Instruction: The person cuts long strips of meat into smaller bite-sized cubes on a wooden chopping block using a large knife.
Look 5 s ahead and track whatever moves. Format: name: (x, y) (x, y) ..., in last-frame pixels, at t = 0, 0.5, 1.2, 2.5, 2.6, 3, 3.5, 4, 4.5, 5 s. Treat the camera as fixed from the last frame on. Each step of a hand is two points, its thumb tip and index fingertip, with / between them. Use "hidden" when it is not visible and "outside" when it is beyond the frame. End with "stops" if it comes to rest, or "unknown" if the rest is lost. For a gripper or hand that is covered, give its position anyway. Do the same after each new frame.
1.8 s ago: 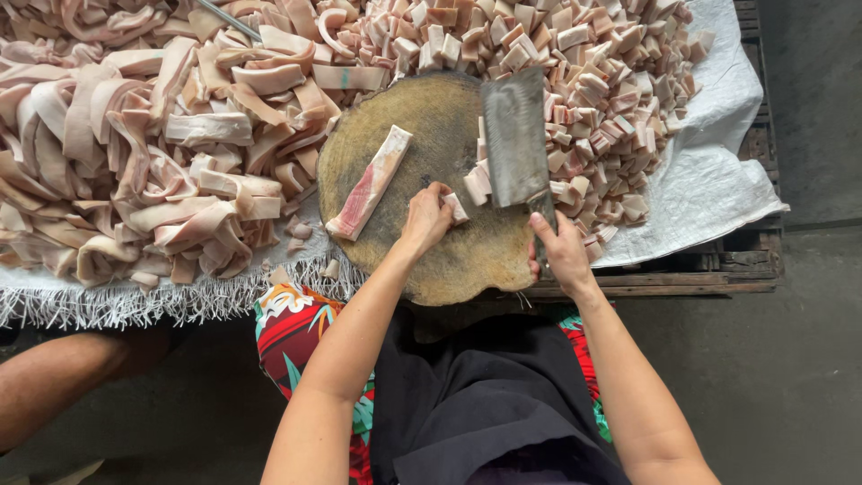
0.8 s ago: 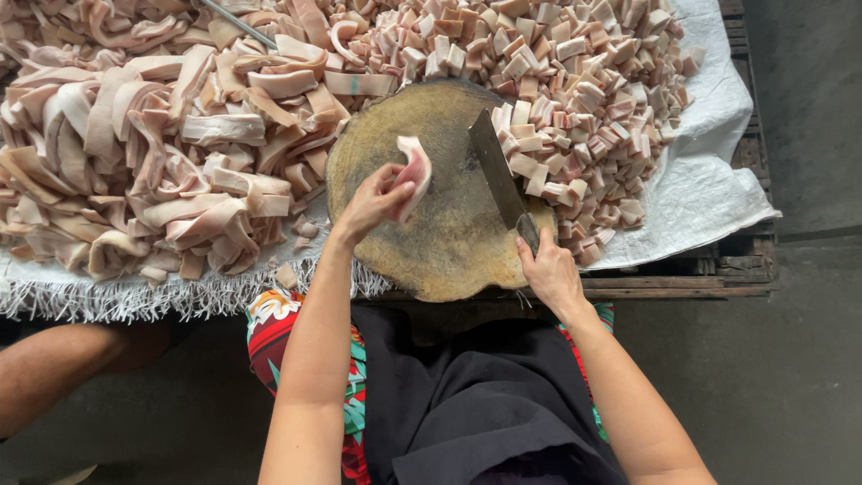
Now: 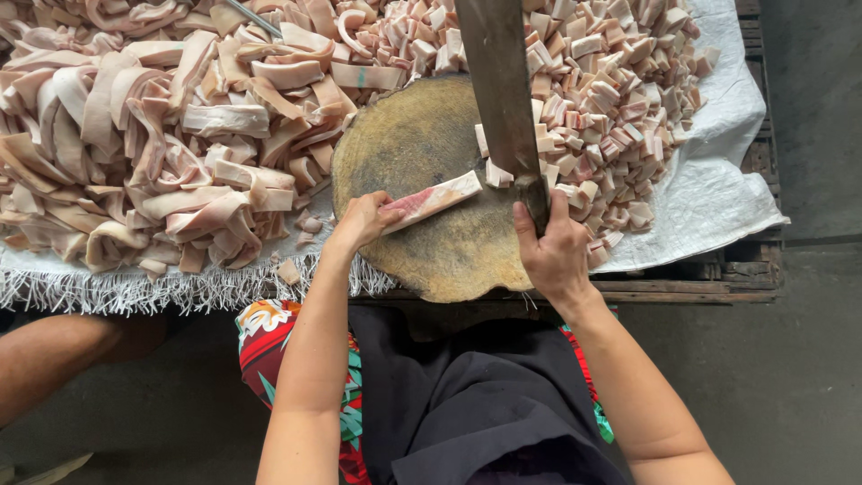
large steel cleaver: (505, 101) (494, 155) (507, 136) (489, 169) (512, 152) (451, 157) (519, 103) (485, 152) (448, 185) (427, 173)
left hand: (401, 212)/(390, 206) (408, 219)/(398, 206) (423, 217)/(410, 208) (414, 215)/(403, 210) (416, 210)/(410, 208) (419, 207)/(412, 207) (420, 202)/(419, 202) (423, 203)/(420, 201) (424, 205)/(418, 199) (419, 202)/(415, 196)
right hand: (521, 208)/(533, 209) (516, 228)/(527, 230) (525, 219)/(535, 224) (511, 230)/(520, 238) (525, 221)/(531, 231) (481, 234)/(498, 232) (520, 211)/(529, 217) (505, 228)/(516, 236) (477, 255)/(495, 252) (463, 246)/(479, 243)

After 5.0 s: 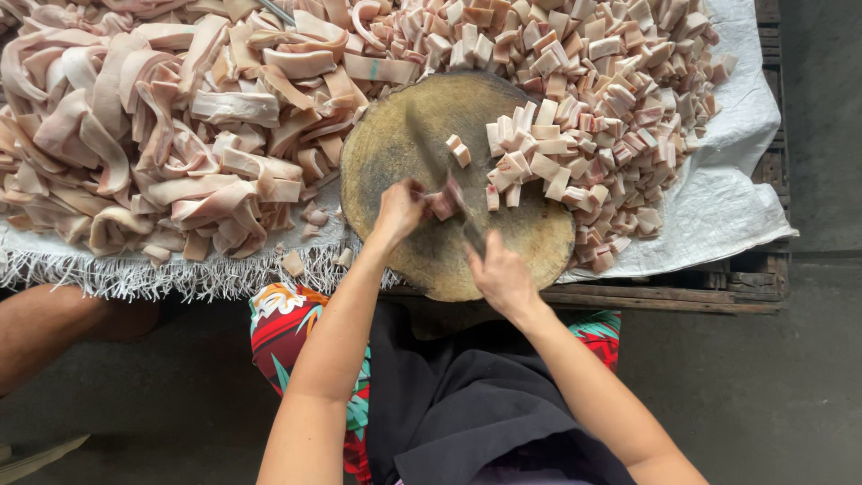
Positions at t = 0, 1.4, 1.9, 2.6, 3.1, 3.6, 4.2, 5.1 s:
large steel cleaver: (438, 168) (509, 176) (509, 174) (509, 176) (510, 181) (511, 171) stops
short flat pale pork strip: hidden hidden hidden hidden (478, 106) (456, 194) stops
long twisted pork strip: hidden hidden hidden hidden hidden (353, 177) (373, 182) (373, 182)
left hand: (427, 198)/(423, 192) (280, 176)/(280, 168) (220, 151)/(202, 150) (237, 36)/(259, 41) (351, 25)/(382, 39) (418, 169)/(423, 152) (428, 220)/(420, 207) (425, 179)/(406, 189)
right hand: (471, 244)/(487, 241) (529, 240)/(545, 241) (525, 239)/(542, 242) (524, 241)/(541, 245) (524, 239)/(541, 238) stops

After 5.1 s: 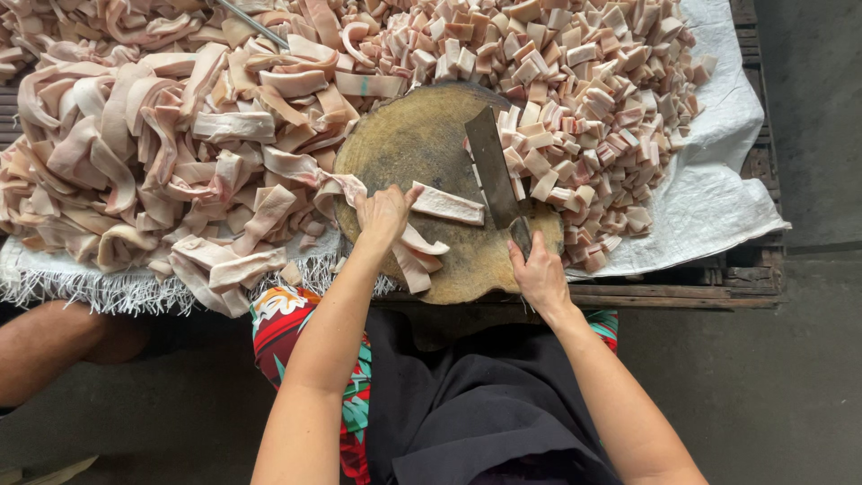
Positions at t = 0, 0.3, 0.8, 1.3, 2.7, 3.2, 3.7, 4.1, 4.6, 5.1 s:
large steel cleaver: (494, 176) (476, 199) (512, 113) (508, 162) (507, 90) (502, 143) (470, 172) (453, 139) (489, 149) (492, 190)
short flat pale pork strip: (447, 205) (451, 204) (445, 194) (479, 173) (454, 191) (449, 198) (448, 200) (454, 197) (451, 197) hidden
left hand: (416, 188)/(399, 199) (434, 199)/(423, 172) (424, 186)/(421, 177) (453, 179)/(461, 174) (430, 192)/(428, 185) (434, 191)/(434, 186) (437, 192)/(435, 186) (438, 195)/(436, 190) (397, 200)/(419, 180) (403, 224)/(412, 196)
right hand: (511, 243)/(529, 240) (503, 256)/(524, 251) (554, 161)/(574, 160) (531, 230)/(546, 233) (518, 203)/(531, 201) (520, 223)/(531, 229) (499, 234)/(513, 239) (482, 232)/(497, 230) (509, 231)/(522, 235) (519, 254)/(535, 256)

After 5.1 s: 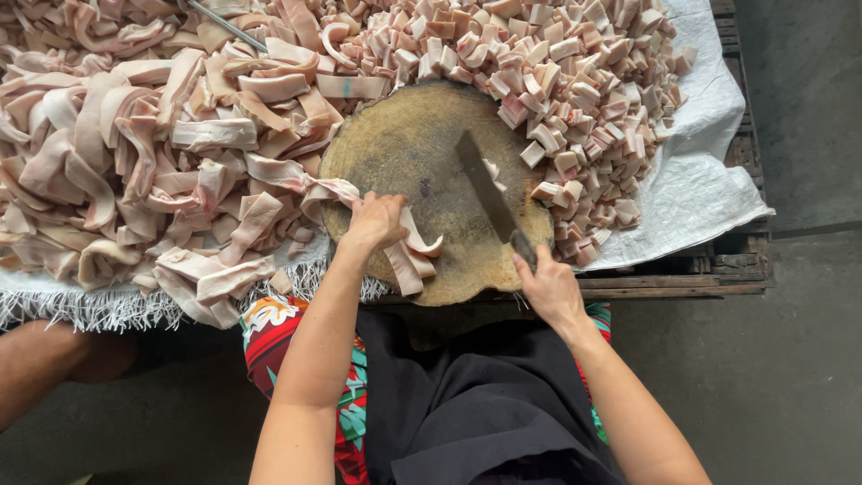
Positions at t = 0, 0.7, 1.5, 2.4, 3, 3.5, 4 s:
large steel cleaver: (488, 193) (513, 186) (452, 216) (507, 182) (512, 186) (476, 166) (459, 172)
curled forked pork strip: (422, 245) (459, 243) (448, 224) (457, 211) (461, 198) (456, 202) (454, 203)
left hand: (398, 229)/(406, 200) (446, 240)/(453, 230) (432, 215)/(421, 199) (457, 200)/(451, 183) (439, 201)/(432, 192) stops
right hand: (516, 257)/(532, 258) (525, 252)/(542, 252) (481, 279)/(500, 277) (528, 257)/(539, 257) (531, 258)/(541, 257) (501, 233)/(520, 229) (487, 236)/(505, 232)

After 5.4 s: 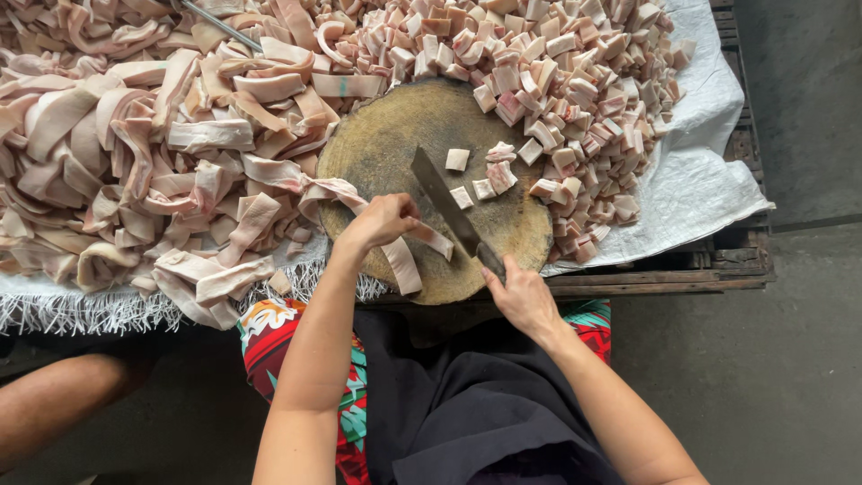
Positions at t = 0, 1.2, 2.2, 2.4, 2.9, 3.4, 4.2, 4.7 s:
large steel cleaver: (448, 206) (460, 167) (436, 194) (431, 222) (501, 188) (502, 188) (503, 189) (462, 218)
long twisted pork strip: (357, 203) (357, 203) (357, 203) (357, 203) (382, 174) (377, 176) (409, 216) (381, 233)
narrow pork offcut: (430, 237) (435, 211) (424, 208) hidden hidden hidden hidden hidden
left hand: (415, 221)/(412, 211) (415, 214)/(412, 209) (318, 163)/(326, 153) (310, 198)/(331, 165) (373, 177)/(368, 169) (408, 218)/(436, 186) (417, 203)/(398, 170) (383, 239)/(355, 225)
right hand: (486, 270)/(502, 263) (490, 232)/(504, 236) (480, 268)/(495, 267) (473, 279)/(490, 272) (517, 252)/(531, 254) (516, 252)/(532, 253) (516, 253)/(530, 253) (497, 283)/(513, 278)

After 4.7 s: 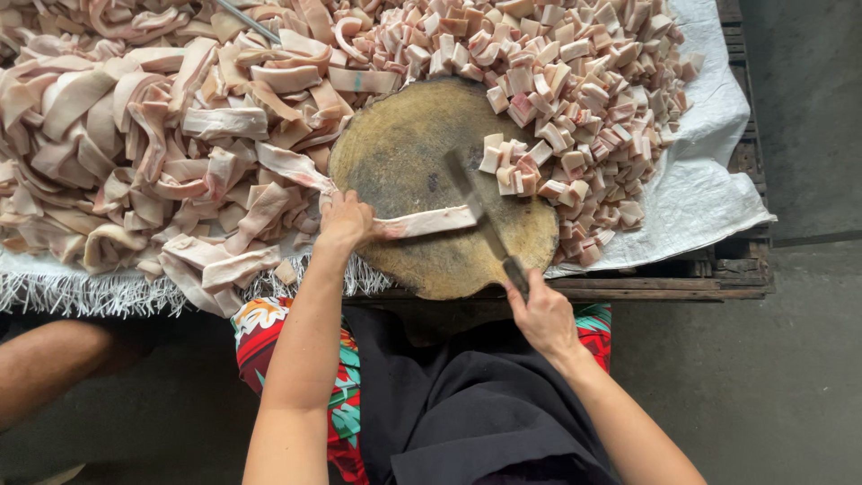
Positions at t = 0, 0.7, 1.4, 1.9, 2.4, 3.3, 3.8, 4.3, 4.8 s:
large steel cleaver: (478, 216) (514, 105) (502, 98) (484, 107) (453, 148) (429, 114) (427, 111) (377, 163) (388, 178)
long twisted pork strip: (397, 226) (403, 214) (399, 215) (393, 219) (394, 216) (390, 216) (387, 216) (380, 213) (359, 193)
left hand: (396, 234)/(368, 218) (385, 226)/(380, 220) (387, 220)/(380, 216) (391, 219)/(383, 217) (390, 218)/(385, 217) (389, 216)/(384, 216) (393, 216)/(384, 206) (387, 210)/(371, 197) (365, 196)/(366, 190)
right hand: (510, 283)/(526, 278) (523, 218)/(536, 219) (504, 215)/(516, 220) (500, 209)/(512, 213) (476, 222)/(490, 227) (450, 231)/(467, 230) (454, 213)/(465, 218) (408, 233)/(429, 231) (421, 240)/(435, 239)

